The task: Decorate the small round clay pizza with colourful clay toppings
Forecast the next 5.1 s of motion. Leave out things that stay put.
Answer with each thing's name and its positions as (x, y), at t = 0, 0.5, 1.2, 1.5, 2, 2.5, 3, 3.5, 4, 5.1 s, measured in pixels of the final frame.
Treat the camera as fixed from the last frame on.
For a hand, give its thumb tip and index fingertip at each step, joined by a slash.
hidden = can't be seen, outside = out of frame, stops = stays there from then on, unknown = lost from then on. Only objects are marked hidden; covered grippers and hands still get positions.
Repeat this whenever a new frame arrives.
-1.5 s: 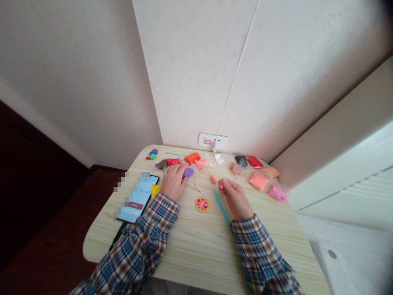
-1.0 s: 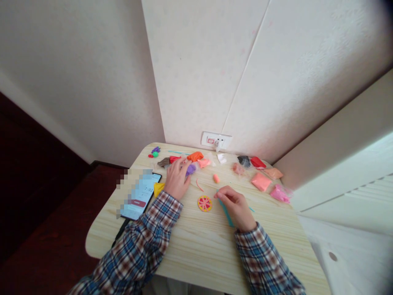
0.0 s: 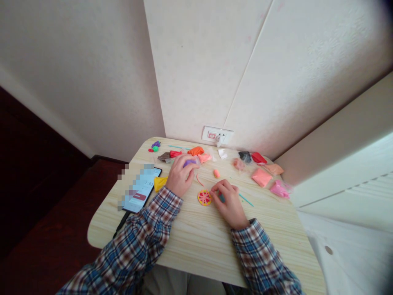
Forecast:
left hand: (193, 169)/(200, 168) (192, 169)/(200, 170) (193, 170)/(200, 171) (193, 171)/(201, 172) (194, 171)/(202, 173) (204, 184)/(213, 183) (208, 194)/(210, 187) (209, 212)/(207, 187) (206, 210)/(207, 188) (209, 205)/(208, 190)
right hand: (211, 192)/(211, 195) (221, 197)/(208, 190) (222, 199)/(206, 191) (222, 199)/(207, 192) (225, 202)/(208, 191) (224, 203)/(205, 192) (225, 191)/(224, 187) (225, 193)/(225, 190) (237, 190)/(228, 186) (232, 197)/(220, 190)

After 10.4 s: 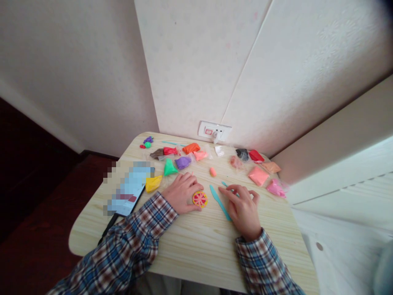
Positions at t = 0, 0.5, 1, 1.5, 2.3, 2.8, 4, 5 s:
right hand: (231, 198)/(218, 189) (233, 198)/(220, 188) (226, 210)/(211, 199) (225, 214)/(207, 204) (226, 213)/(207, 202) (225, 212)/(207, 199) (222, 212)/(207, 201) (222, 211)/(208, 204)

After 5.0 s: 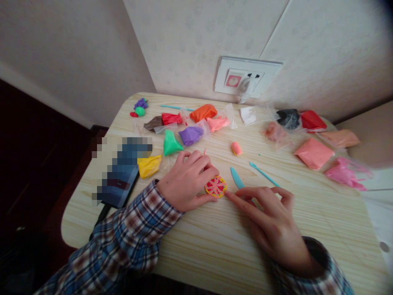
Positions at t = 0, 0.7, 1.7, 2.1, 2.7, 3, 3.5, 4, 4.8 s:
left hand: (218, 199)/(217, 176) (222, 200)/(211, 155) (216, 204)/(215, 177) (219, 201)/(216, 177) (218, 198)/(216, 177) (217, 198)/(216, 177) (218, 200)/(216, 177) (218, 199)/(216, 177) (215, 194)/(215, 174)
right hand: (249, 208)/(227, 196) (249, 208)/(228, 197) (248, 210)/(227, 196) (248, 210)/(226, 198) (250, 208)/(225, 197) (250, 208)/(227, 196) (247, 211)/(228, 198) (249, 208)/(229, 196) (263, 195)/(242, 181)

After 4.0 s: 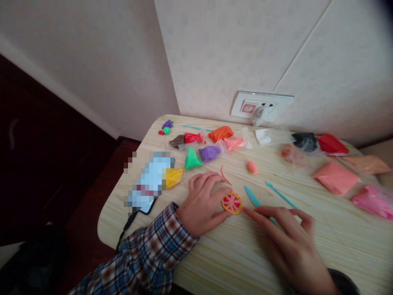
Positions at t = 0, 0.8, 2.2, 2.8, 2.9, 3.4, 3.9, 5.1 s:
left hand: (236, 214)/(234, 192) (233, 208)/(233, 189) (231, 200)/(233, 186) (227, 197)/(231, 187) (226, 196)/(230, 187) (225, 195)/(230, 188) stops
right hand: (268, 227)/(247, 212) (283, 215)/(260, 198) (295, 187)/(284, 179) (291, 189)/(276, 174) (292, 189)/(277, 175) (288, 187)/(274, 174) (283, 182)/(277, 172) (282, 171)/(276, 173)

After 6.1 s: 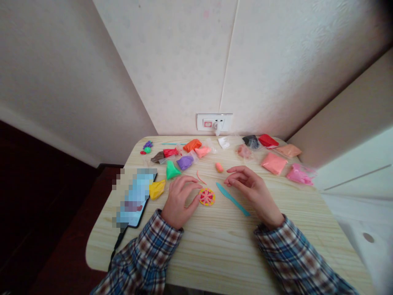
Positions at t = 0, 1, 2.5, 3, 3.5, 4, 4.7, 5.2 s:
tiny pink clay piece: (226, 182) (209, 187) (212, 191) (213, 190) (208, 188) hidden hidden hidden
left hand: (200, 194)/(203, 188) (199, 195)/(204, 189) (207, 205)/(209, 190) stops
right hand: (229, 178)/(228, 172) (215, 191)/(207, 183) (214, 191)/(212, 193) (215, 190)/(213, 189) (212, 191)/(208, 189) (217, 192)/(208, 189) stops

